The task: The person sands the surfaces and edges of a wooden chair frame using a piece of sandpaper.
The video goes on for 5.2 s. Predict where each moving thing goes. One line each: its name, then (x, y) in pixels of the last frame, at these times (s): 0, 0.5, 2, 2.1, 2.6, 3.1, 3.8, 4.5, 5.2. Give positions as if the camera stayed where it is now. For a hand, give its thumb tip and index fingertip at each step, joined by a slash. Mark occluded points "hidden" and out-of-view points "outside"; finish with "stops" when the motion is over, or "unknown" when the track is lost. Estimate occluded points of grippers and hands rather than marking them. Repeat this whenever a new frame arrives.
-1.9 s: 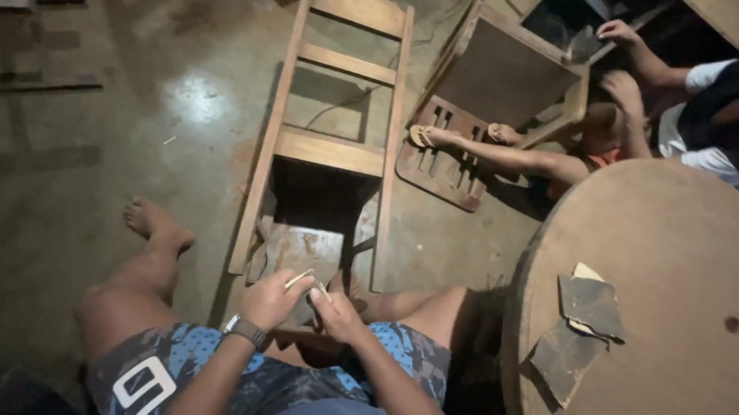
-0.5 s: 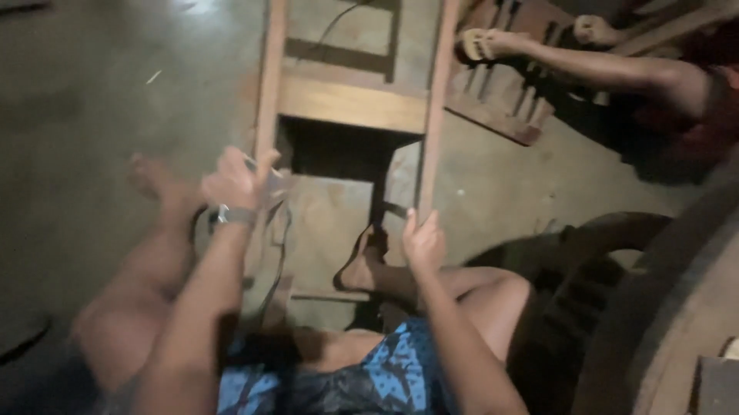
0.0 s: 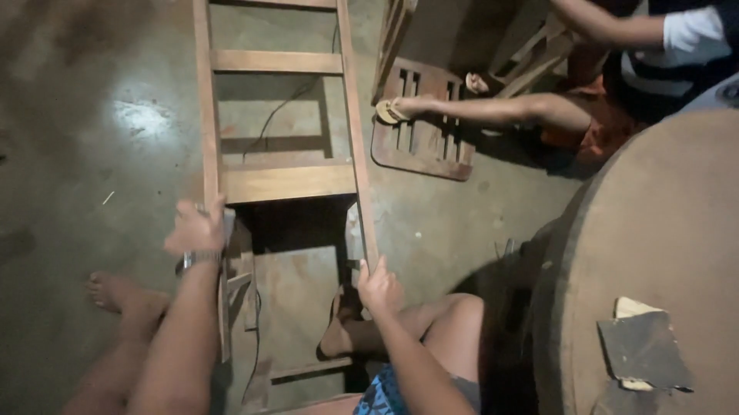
folded gray sandpaper piece: (222, 221) (228, 323) (225, 226) (222, 210) (223, 285) (221, 283) (215, 286) (198, 361) (200, 193)
left hand: (222, 201)/(196, 213) (222, 294)/(213, 321) (215, 199)/(199, 214) (213, 179)/(198, 194) (224, 264)/(201, 267) (223, 257)/(198, 264) (217, 261)/(196, 266) (214, 349)/(177, 353) (207, 185)/(182, 177)

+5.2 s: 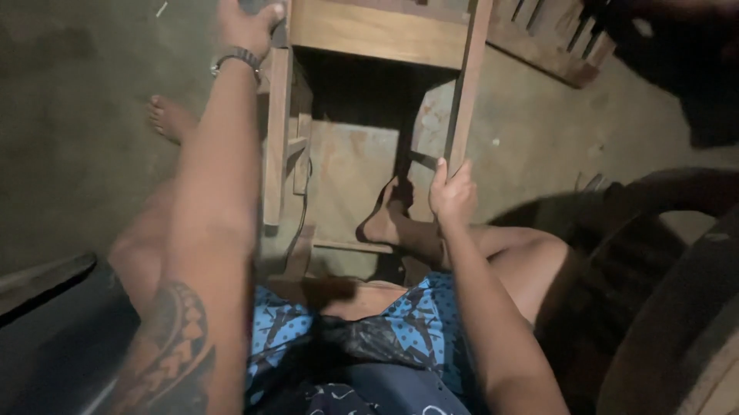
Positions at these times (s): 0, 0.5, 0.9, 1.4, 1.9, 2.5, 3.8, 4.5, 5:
folded gray sandpaper piece: (268, 21) (266, 195) (264, 192) (267, 89) (265, 214) (271, 45) (262, 155) (273, 134) (274, 169)
left hand: (279, 10)/outside (288, 189)/(245, 183) (269, 184)/(245, 189) (274, 74)/(249, 90) (269, 209)/(250, 215) (281, 32)/(251, 46) (266, 148)/(237, 146) (280, 128)/(249, 119) (283, 164)/(270, 170)

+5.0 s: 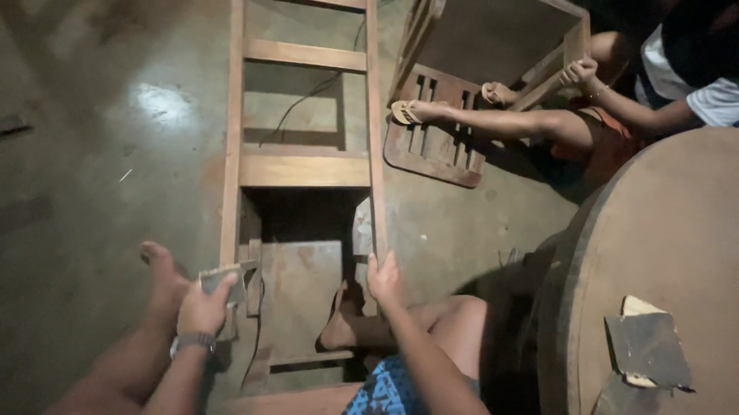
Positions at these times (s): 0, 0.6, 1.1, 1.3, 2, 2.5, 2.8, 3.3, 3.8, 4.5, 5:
folded gray sandpaper piece: (222, 284) (222, 240) (205, 317) (212, 317) (233, 147) (205, 307) (220, 303) (237, 140) (220, 268) (220, 222) (215, 330)
left hand: (229, 277)/(218, 287) (226, 231)/(204, 241) (214, 317)/(203, 308) (247, 327)/(207, 310) (264, 169)/(225, 139) (229, 323)/(221, 296) (236, 321)/(224, 298) (251, 150)/(232, 136) (195, 262)/(221, 246) (234, 230)/(228, 209) (223, 343)/(222, 315)

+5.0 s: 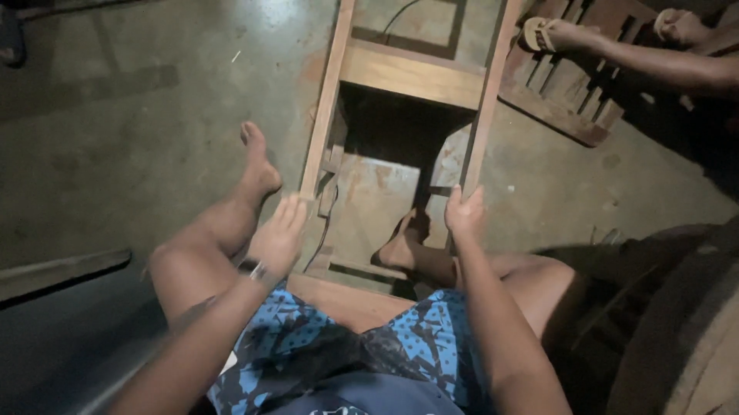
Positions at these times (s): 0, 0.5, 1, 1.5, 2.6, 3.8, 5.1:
folded gray sandpaper piece: (296, 207) (322, 95) (333, 53) (294, 217) (286, 235) (301, 221) (303, 232)
left hand: (300, 221)/(304, 197) (329, 114)/(325, 89) (340, 64)/(335, 61) (298, 234)/(294, 209) (282, 229)/(269, 217) (292, 211)/(272, 212) (297, 222)/(277, 225)
right hand: (458, 189)/(480, 191) (462, 184)/(483, 190) (460, 184)/(474, 195) (455, 188)/(477, 187) (438, 235)/(461, 230) (440, 245)/(459, 231) (441, 244)/(460, 230)

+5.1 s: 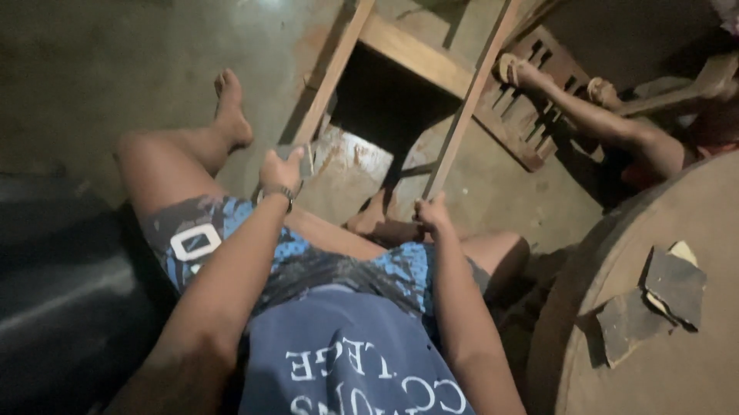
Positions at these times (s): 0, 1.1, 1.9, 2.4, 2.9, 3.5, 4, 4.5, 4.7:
folded gray sandpaper piece: (297, 161) (298, 152) (297, 155) (279, 146) (273, 172) (303, 138) (260, 156) (288, 147) (303, 141)
left hand: (296, 148)/(270, 151) (291, 140)/(267, 146) (296, 141)/(272, 145) (278, 127)/(256, 134) (283, 152)/(260, 149) (310, 118)/(288, 117) (280, 142)/(258, 142) (299, 123)/(274, 125) (314, 108)/(291, 129)
right hand: (418, 199)/(434, 194) (418, 199)/(432, 194) (418, 197)/(435, 191) (418, 199)/(439, 192) (420, 200)/(437, 195) (421, 199)/(436, 192) (423, 189)/(434, 189) (430, 172)/(430, 181) (431, 172)/(431, 181)

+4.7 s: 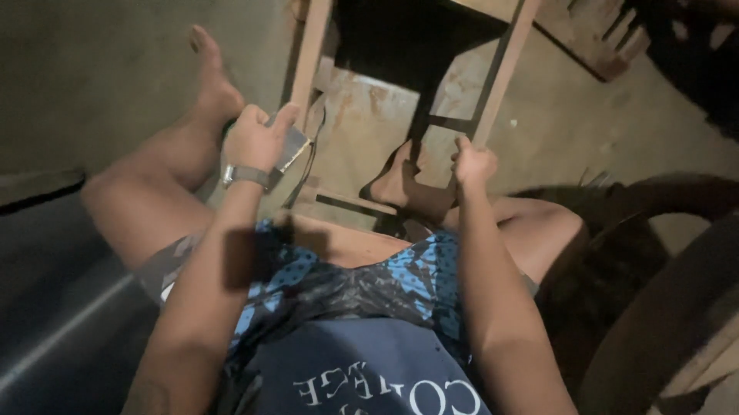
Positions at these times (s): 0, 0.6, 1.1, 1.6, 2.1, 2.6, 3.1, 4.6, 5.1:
folded gray sandpaper piece: (288, 143) outside (264, 142) (289, 136) (303, 126) outside (305, 116) (313, 3) outside
left hand: (290, 100)/(271, 127) outside (257, 88)/(252, 104) (285, 147)/(286, 130) (319, 147)/(314, 114) (369, 36)/outside (327, 134)/(309, 100) (326, 27)/(328, 11) outside

